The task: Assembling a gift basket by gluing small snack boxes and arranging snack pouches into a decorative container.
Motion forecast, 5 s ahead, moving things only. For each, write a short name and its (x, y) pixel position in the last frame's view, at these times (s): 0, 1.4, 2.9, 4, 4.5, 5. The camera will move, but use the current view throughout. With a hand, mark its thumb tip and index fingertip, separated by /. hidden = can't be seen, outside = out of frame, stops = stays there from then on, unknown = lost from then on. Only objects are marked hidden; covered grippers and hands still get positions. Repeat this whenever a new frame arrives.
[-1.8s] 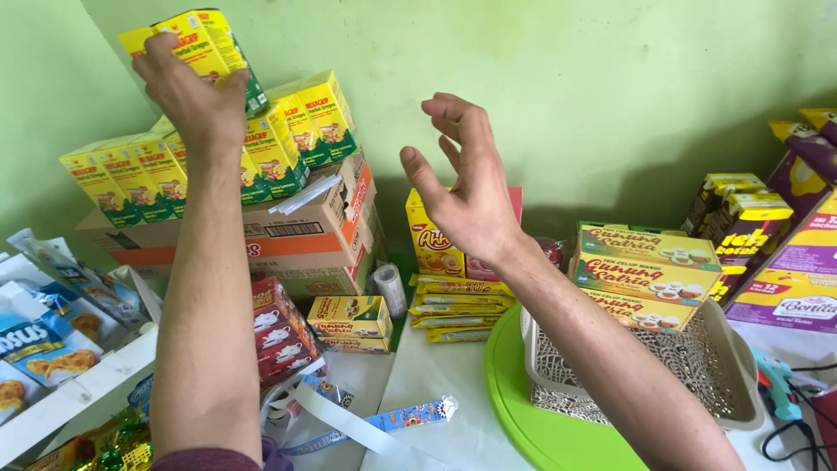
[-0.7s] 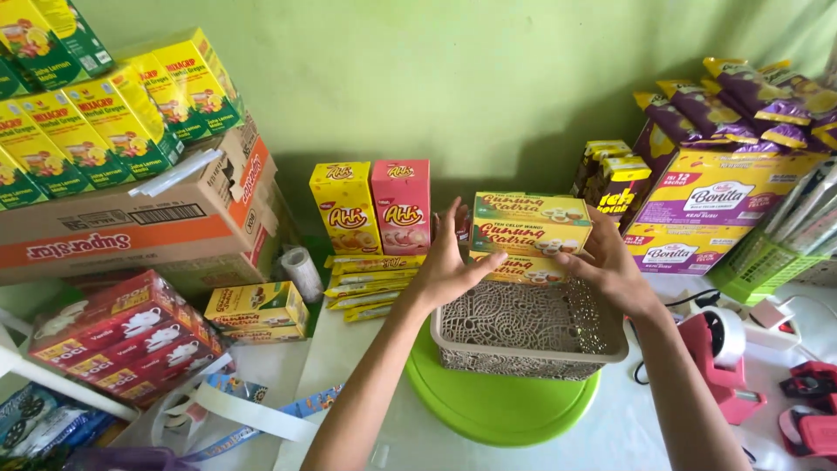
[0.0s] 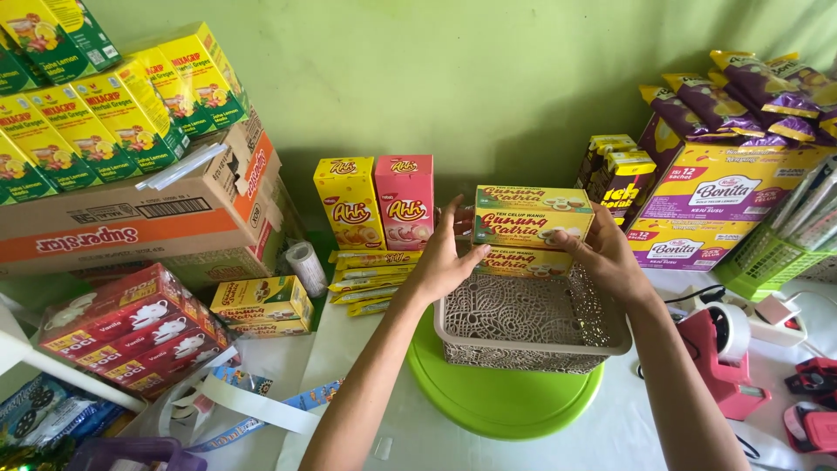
yellow Gunung Satria tea box: (532, 204) (264, 280) (251, 283) stops
left hand: (488, 248)/(460, 196) (248, 308)/(228, 287) (505, 265)/(504, 225) (501, 277)/(499, 225) (541, 272)/(526, 206) (724, 381)/(715, 333)
right hand: (549, 236)/(561, 200) (579, 258)/(579, 212) (513, 284)/(557, 216) (515, 284)/(568, 210) (552, 279)/(612, 224) (754, 356)/(752, 371)

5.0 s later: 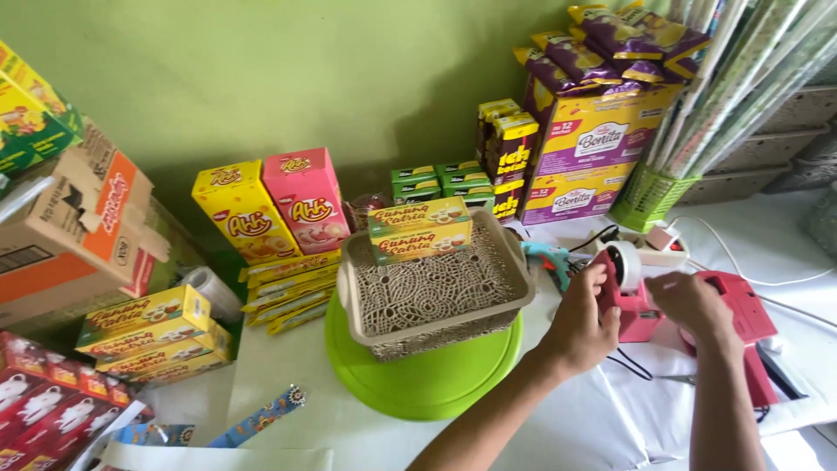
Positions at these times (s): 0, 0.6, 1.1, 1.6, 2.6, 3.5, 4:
left hand: (616, 308)/(604, 267) (645, 336)/(626, 283) (635, 322)/(621, 282) (634, 324)/(620, 286) (635, 321)/(635, 290) (637, 332)/(639, 256) (636, 334)/(635, 252)
right hand: (643, 280)/(645, 292) (630, 296)/(641, 318) (631, 290)/(635, 308) (634, 292)/(640, 310) (659, 322)/(652, 333) (653, 323)/(650, 345) (654, 323)/(641, 336)

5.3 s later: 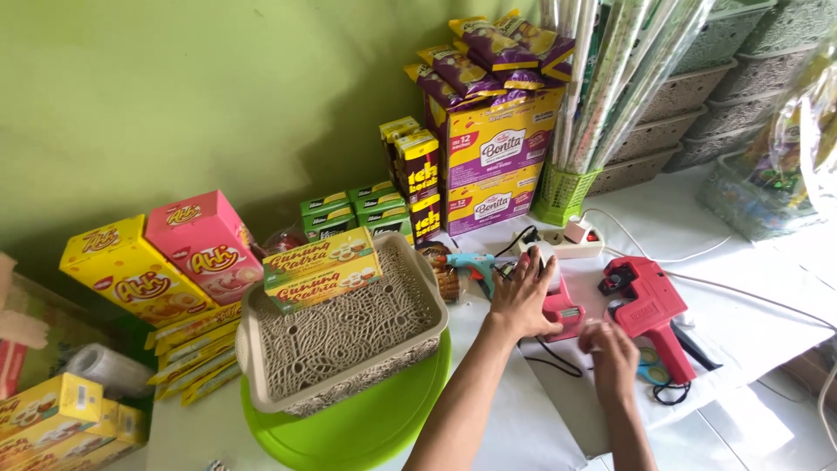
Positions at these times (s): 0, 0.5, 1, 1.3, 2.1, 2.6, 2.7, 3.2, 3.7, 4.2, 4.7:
yellow Gunung Satria tea box: (318, 254) (318, 254) (321, 247) (324, 249) (334, 250) (350, 257) (350, 258) (318, 274) stops
yellow Gunung Satria tea box: (327, 284) (327, 284) (329, 274) (332, 275) (338, 276) (350, 286) (350, 287) (339, 310) stops
beige lace-pattern plastic basket: (343, 328) (343, 328) (343, 328) (343, 328) (351, 328) (357, 332) (358, 333) (323, 354) stops
round green turntable: (347, 390) (347, 390) (347, 390) (347, 390) (349, 385) (352, 385) (352, 386) (320, 407) stops
strip of clear tape: (578, 322) (515, 260) (364, 210) (371, 212) (393, 252) (423, 245) (429, 247) (391, 295) (362, 311) (359, 317) (371, 326)
left hand: (563, 333)/(552, 255) (495, 329)/(498, 269) (316, 296)/(274, 239) (310, 299)/(278, 244) (294, 321)/(212, 254) (288, 306)/(209, 259) (291, 303)/(210, 257) (367, 332)/(352, 267) (316, 304)/(327, 291) (345, 323)/(347, 308) (352, 329)/(352, 317)
right hand: (599, 324)/(586, 344) (535, 272)/(527, 270) (372, 285)/(370, 185) (374, 271)/(374, 188) (393, 282)/(404, 209) (429, 244)/(425, 237) (440, 244)/(439, 229) (400, 314)/(393, 306) (396, 332)/(381, 319) (359, 338)/(358, 312) (394, 350)/(386, 333)

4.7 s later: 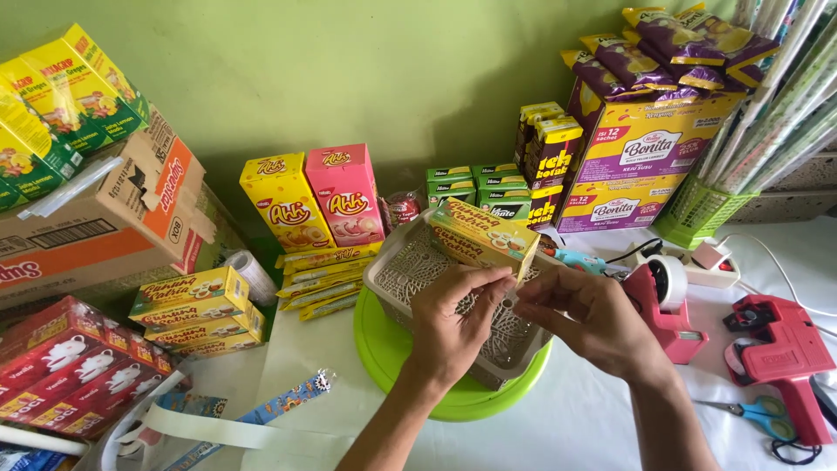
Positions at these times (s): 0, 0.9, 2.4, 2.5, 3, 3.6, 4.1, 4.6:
yellow Gunung Satria tea box: (484, 226) (498, 251) (482, 283) stops
yellow Gunung Satria tea box: (475, 254) (484, 278) hidden hidden hidden hidden hidden hidden
beige lace-pattern plastic basket: (466, 300) (464, 297) (443, 298) stops
strip of clear tape: (515, 288) (584, 268) (512, 317) (511, 316) (510, 319) (490, 334) (482, 328) (479, 324)
left hand: (506, 283)/(510, 272) (450, 390)/(447, 385) (488, 315)/(468, 260) (493, 328)/(467, 259) (463, 348)/(461, 269) (470, 350)/(465, 255) (469, 348)/(464, 274) (467, 348)/(462, 281)
right hand: (525, 318)/(519, 300) (602, 279)/(601, 266) (533, 320)/(536, 313) (532, 319)/(533, 312) (534, 321)/(535, 311) (496, 336)/(492, 343) (487, 329)/(488, 341) (481, 323)/(497, 348)

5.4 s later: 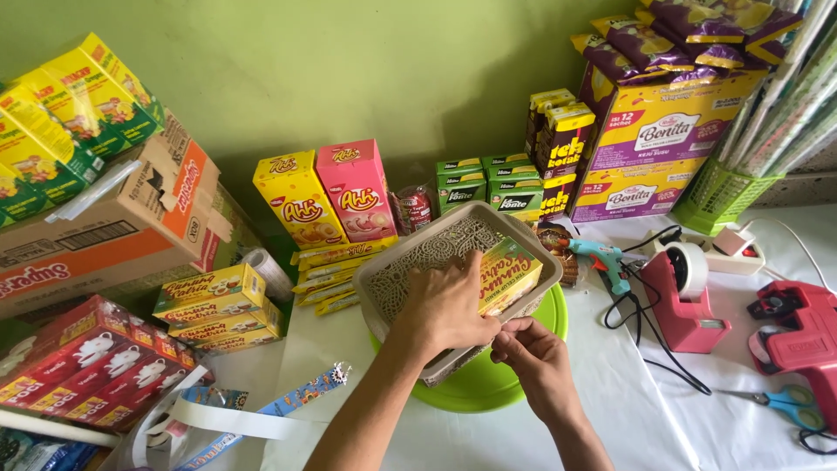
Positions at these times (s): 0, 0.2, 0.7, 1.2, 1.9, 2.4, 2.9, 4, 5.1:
yellow Gunung Satria tea box: (500, 272) (500, 274) (498, 275) (497, 274) (497, 275) (500, 275) (502, 274) (486, 267) (488, 227)
yellow Gunung Satria tea box: hidden hidden hidden hidden hidden hidden hidden (471, 308) (482, 253)
left hand: (493, 319)/(475, 264) (501, 317)/(475, 264) (496, 319)/(474, 265) (492, 315)/(471, 268) (497, 316)/(473, 271) (493, 322)/(474, 268) (488, 323)/(476, 266) (399, 240)/(398, 227) (339, 285)/(350, 261)
right hand: (503, 338)/(501, 333) (497, 336)/(497, 337) (491, 333)/(504, 336) (484, 344)/(507, 341) (502, 327)/(510, 333) (501, 330)/(501, 319) (498, 336)/(499, 318) (535, 322)/(534, 288) (572, 329)/(551, 306)

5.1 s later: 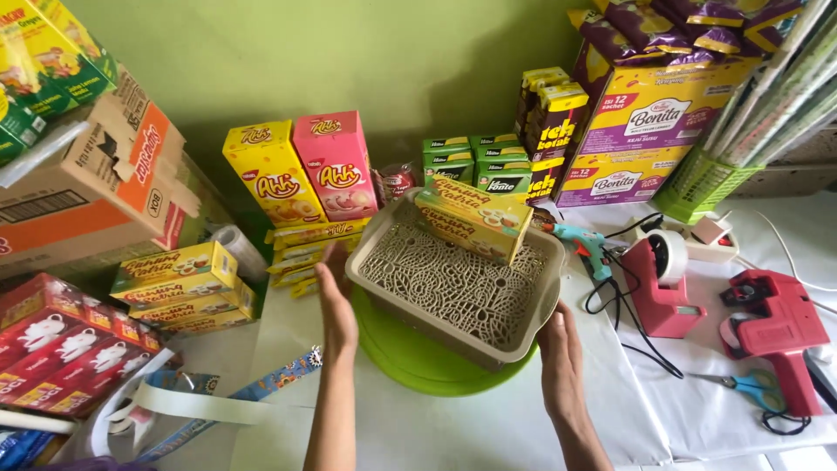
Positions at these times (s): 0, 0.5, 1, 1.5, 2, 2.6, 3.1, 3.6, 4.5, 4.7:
yellow Gunung Satria tea box: (476, 209) (455, 204) stops
beige lace-pattern plastic basket: (454, 279) (470, 275) stops
left hand: (317, 267)/(329, 241) (365, 329)/(375, 295) (411, 237)/(366, 181) (417, 246)/(402, 184) (651, 346)/(651, 311) (674, 330)/(666, 272) (658, 321)/(666, 278) (660, 321)/(669, 276) (664, 324)/(674, 286) (662, 324)/(676, 291)
right hand: (557, 316)/(536, 292) (592, 292)/(543, 269) (517, 223)/(533, 161) (513, 230)/(522, 169) (684, 270)/(688, 268) (676, 295)/(671, 309) (665, 291)/(666, 304) (677, 290)/(674, 310) (686, 314)/(675, 330) (684, 315)/(673, 332)

